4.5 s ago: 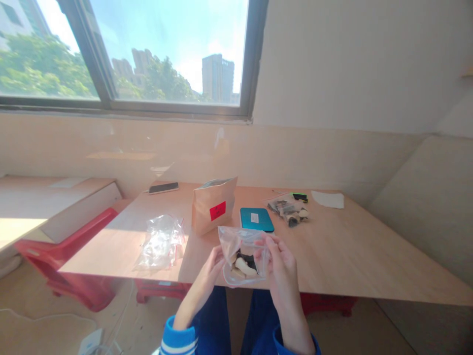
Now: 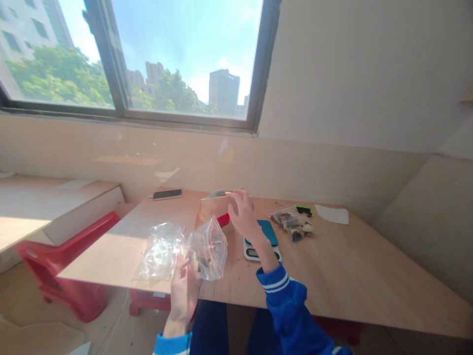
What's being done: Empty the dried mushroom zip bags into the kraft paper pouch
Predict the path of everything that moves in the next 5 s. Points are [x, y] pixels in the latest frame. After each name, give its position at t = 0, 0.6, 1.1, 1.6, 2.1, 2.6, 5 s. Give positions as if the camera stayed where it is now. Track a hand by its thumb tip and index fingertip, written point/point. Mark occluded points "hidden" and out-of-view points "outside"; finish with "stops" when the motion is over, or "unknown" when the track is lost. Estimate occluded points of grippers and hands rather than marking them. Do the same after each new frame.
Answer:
clear zip bag with red seal: [207, 250] [230, 256] [238, 260] [218, 252] [206, 251] [207, 250] [165, 247]
clear zip bag with red seal: [299, 228] [299, 228] [299, 228] [299, 228] [299, 228] [299, 228] [308, 237]
handful of dried mushroom slices: [202, 260] [225, 263] [235, 264] [251, 248] [221, 192] hidden hidden
left hand: [193, 258]/[196, 244] [223, 269]/[215, 248] [222, 266]/[219, 254] [205, 262]/[202, 254] [190, 261]/[187, 251] [192, 260]/[190, 250] [189, 252]/[188, 246]
right hand: [232, 207]/[225, 199] [227, 263]/[226, 254] [235, 263]/[238, 261] [255, 243]/[255, 245] [224, 193]/[221, 187] [230, 210]/[226, 203] [309, 236]/[305, 233]

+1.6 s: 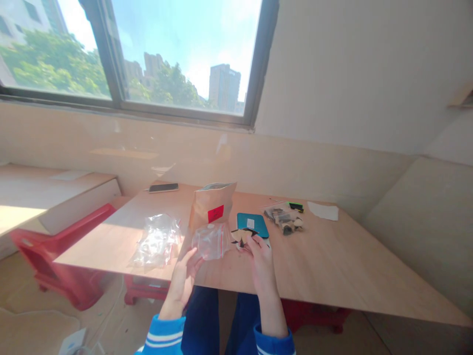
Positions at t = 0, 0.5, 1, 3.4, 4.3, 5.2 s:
clear zip bag with red seal: [211, 242] [200, 240] [200, 240] [160, 235] hidden hidden
clear zip bag with red seal: [290, 222] [290, 222] [290, 222] [296, 228] [206, 258] [217, 265]
handful of dried mushroom slices: [242, 238] [216, 184] hidden hidden hidden hidden
left hand: [198, 250]/[195, 243] [184, 249]/[182, 240] [186, 248]/[184, 239] [182, 240]/[182, 235] [201, 246]/[199, 257] [217, 256]/[214, 269]
right hand: [246, 233]/[246, 235] [218, 186]/[215, 180] [223, 202]/[220, 196] [298, 229]/[295, 226] [225, 289]/[212, 270] [223, 259]/[215, 269]

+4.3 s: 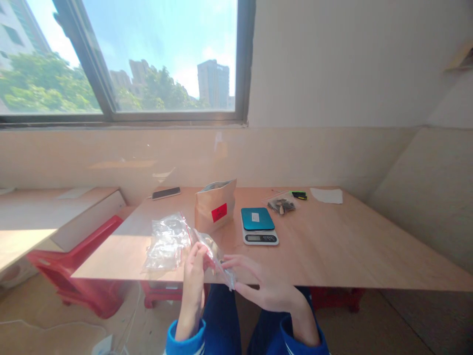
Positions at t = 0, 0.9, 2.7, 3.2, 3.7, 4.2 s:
clear zip bag with red seal: [212, 256] [224, 262] [246, 250] [226, 249] [232, 257] [225, 254]
handful of dried mushroom slices: hidden hidden [248, 261] [222, 249] [232, 250] [234, 250]
left hand: [208, 246]/[207, 256] [224, 254]/[223, 266] unknown
right hand: [236, 284]/[221, 267] [230, 255]/[224, 265] [266, 231]/[263, 234] [245, 243]/[242, 237] [235, 262]/[227, 237] [227, 260]/[227, 242]

